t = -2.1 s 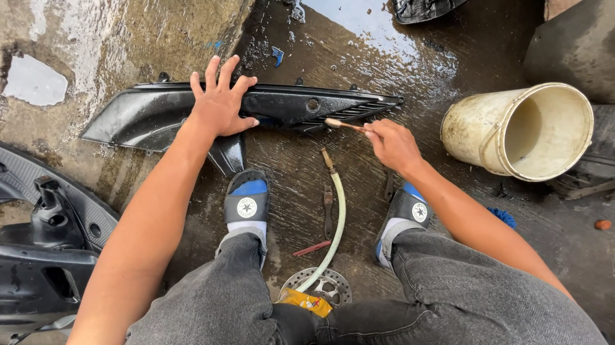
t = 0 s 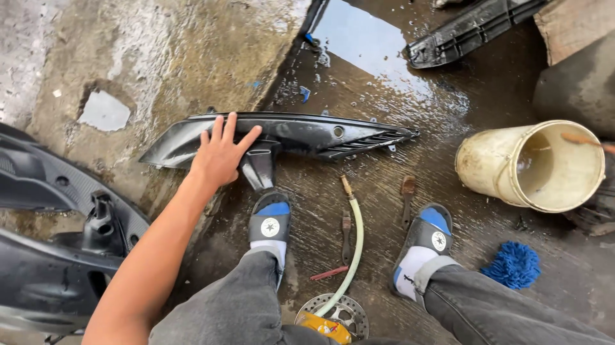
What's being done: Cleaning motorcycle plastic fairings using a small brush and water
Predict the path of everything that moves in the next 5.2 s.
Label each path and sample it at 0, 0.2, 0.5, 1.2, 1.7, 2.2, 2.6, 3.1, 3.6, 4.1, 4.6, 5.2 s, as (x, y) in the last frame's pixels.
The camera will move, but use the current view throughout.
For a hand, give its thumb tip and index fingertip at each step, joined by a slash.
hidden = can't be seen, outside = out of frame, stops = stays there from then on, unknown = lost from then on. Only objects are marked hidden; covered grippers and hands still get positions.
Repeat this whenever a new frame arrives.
long black plastic fairing panel: (274, 134) (270, 132) (267, 130) (267, 124) (268, 121) (267, 121) (264, 120) (263, 117) (261, 118) (262, 113) stops
small orange-handled brush: hidden (503, 103) (306, 138) (287, 150) (309, 151) (339, 152) (357, 143) (354, 143) (368, 135) (363, 129) (370, 130) (370, 148)
left hand: (232, 173)/(255, 127) (232, 163)/(261, 126) (231, 154)/(260, 125) (231, 140)/(259, 118) (229, 138)/(261, 117) (227, 139)/(259, 116) (227, 138)/(258, 115) (225, 136)/(255, 115) (226, 134)/(256, 114) (225, 125)/(255, 108) stops

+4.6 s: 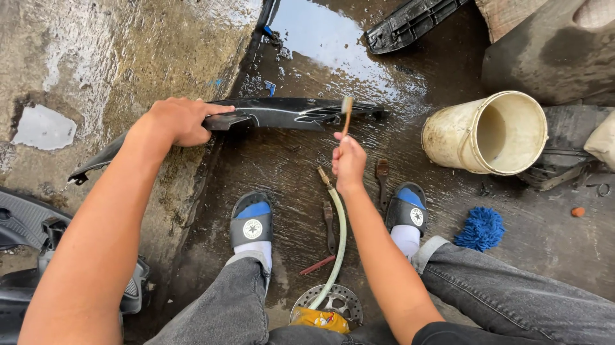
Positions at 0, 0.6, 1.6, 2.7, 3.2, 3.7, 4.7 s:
long black plastic fairing panel: (235, 114) (234, 114) (219, 134) (214, 131) (220, 131) (229, 145) (282, 49)
small orange-handled brush: (346, 121) (348, 139) (264, 143) (210, 134) (245, 141) (522, 112) (419, 79)
left hand: (199, 126)/(228, 109) (196, 128)/(226, 110) (190, 185)/(156, 125) (189, 175)/(155, 123) (191, 173)/(158, 121) (220, 147)/(201, 121) (289, 64)/(267, 68)
right hand: (347, 139)/(337, 134) (355, 147)/(342, 148) (283, 150)/(282, 147) (230, 138)/(234, 138) (262, 150)/(266, 150) (539, 116)/(546, 113) (459, 94)/(453, 83)

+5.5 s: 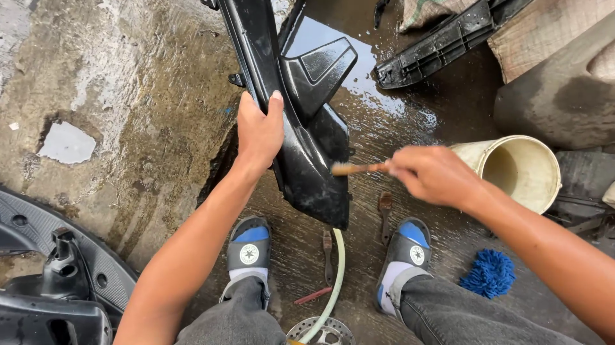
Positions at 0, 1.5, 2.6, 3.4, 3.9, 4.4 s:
long black plastic fairing panel: (283, 86) (304, 34) (299, 117) (291, 134) stops
small orange-handled brush: (367, 168) (365, 126) (360, 89) (385, 177) (421, 256) (421, 256)
pale green hose with brass nozzle: (340, 273) (340, 273) (340, 273) (340, 273) (334, 268) (354, 259)
left hand: (279, 91)/(272, 101) (337, 115)/(333, 99) (280, 120)/(286, 130) (274, 146)/(266, 153) (328, 206)/(313, 208) (341, 197)/(335, 197)
right hand: (394, 170)/(398, 176) (318, 182)/(351, 152) (374, 125)/(373, 114) (405, 194)/(398, 184) (426, 223)/(423, 206) (351, 215)/(356, 212)

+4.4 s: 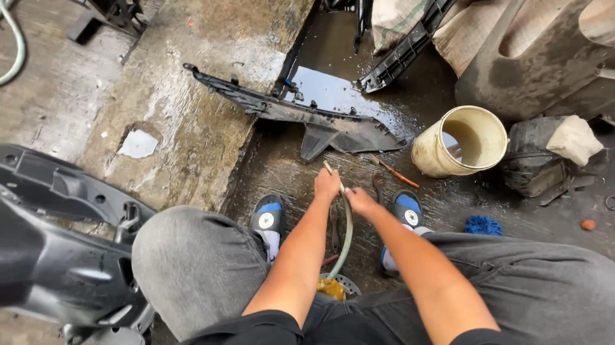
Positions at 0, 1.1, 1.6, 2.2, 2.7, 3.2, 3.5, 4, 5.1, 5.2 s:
pale green hose with brass nozzle: (349, 225) (351, 248) (353, 246) (339, 237) (339, 232) (349, 233) (350, 230) (351, 231) stops
left hand: (335, 174)/(331, 178) (311, 176)/(318, 175) (292, 182)/(293, 179) (299, 170)/(300, 167) (290, 166)/(295, 166) (293, 169)/(297, 166) (295, 173)/(295, 169) (330, 157)/(336, 155) (306, 158)/(298, 153) (306, 161)/(298, 156)
right hand: (344, 190)/(350, 193) (338, 201)/(335, 210) (338, 194)/(335, 202) (332, 189)/(330, 193) (342, 189)/(340, 192) (360, 186)/(362, 185) (353, 186)/(356, 182) (345, 188)/(348, 181) (359, 191)/(367, 187) (357, 190)/(364, 185)

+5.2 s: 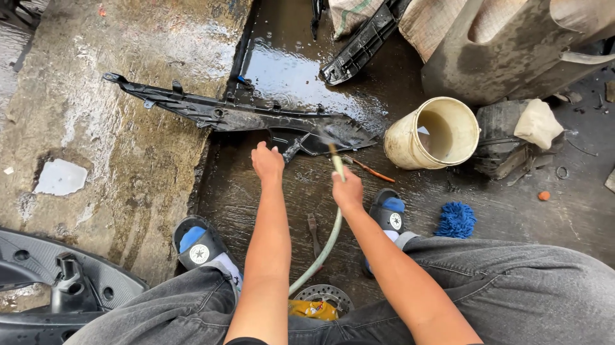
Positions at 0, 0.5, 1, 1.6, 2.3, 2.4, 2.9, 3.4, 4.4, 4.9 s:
pale green hose with brass nozzle: (338, 220) (335, 218) (321, 200) (276, 193) (245, 184) (247, 185) (300, 204) (324, 232) (344, 252) (332, 251)
left hand: (275, 150)/(266, 145) (268, 155)/(268, 150) (264, 154)/(267, 151) (258, 154)/(261, 153) (248, 158)/(251, 161) (250, 158)/(253, 161) (265, 158)/(266, 155) (266, 157)/(267, 154) (327, 163)/(322, 169) (303, 164)/(303, 168)
right hand: (334, 174)/(340, 167) (353, 166)/(364, 164) (313, 152)/(318, 144) (242, 150)/(243, 139) (216, 139)/(222, 126) (220, 140)/(225, 127) (280, 160)/(285, 150) (310, 183)/(315, 174) (329, 198)/(330, 196) (311, 202)/(313, 195)

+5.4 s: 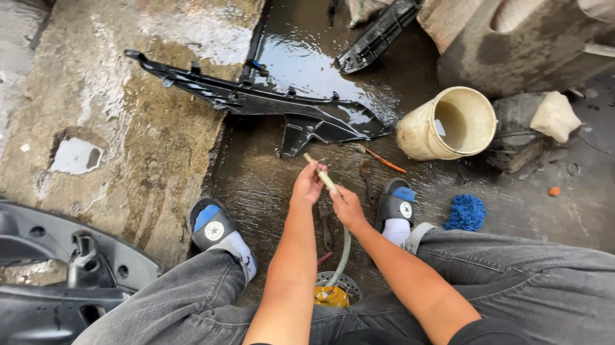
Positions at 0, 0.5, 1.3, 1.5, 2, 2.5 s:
long black plastic fairing panel: (267, 103) (267, 103) (267, 103) (267, 103) (248, 94) (250, 92)
small orange-handled brush: (381, 159) (381, 159) (381, 159) (379, 180) (371, 169) (367, 168)
pale green hose with brass nozzle: (347, 240) (342, 222) stops
left hand: (315, 160)/(316, 162) (308, 172)/(306, 175) (245, 79)/(244, 40) (257, 135)/(277, 88) (268, 116)/(273, 80) (271, 105)/(270, 64)
right hand: (332, 192)/(328, 187) (360, 184)/(373, 181) (395, 169)/(388, 161) (389, 193)/(395, 182) (381, 166)/(384, 162) (379, 164)/(382, 162)

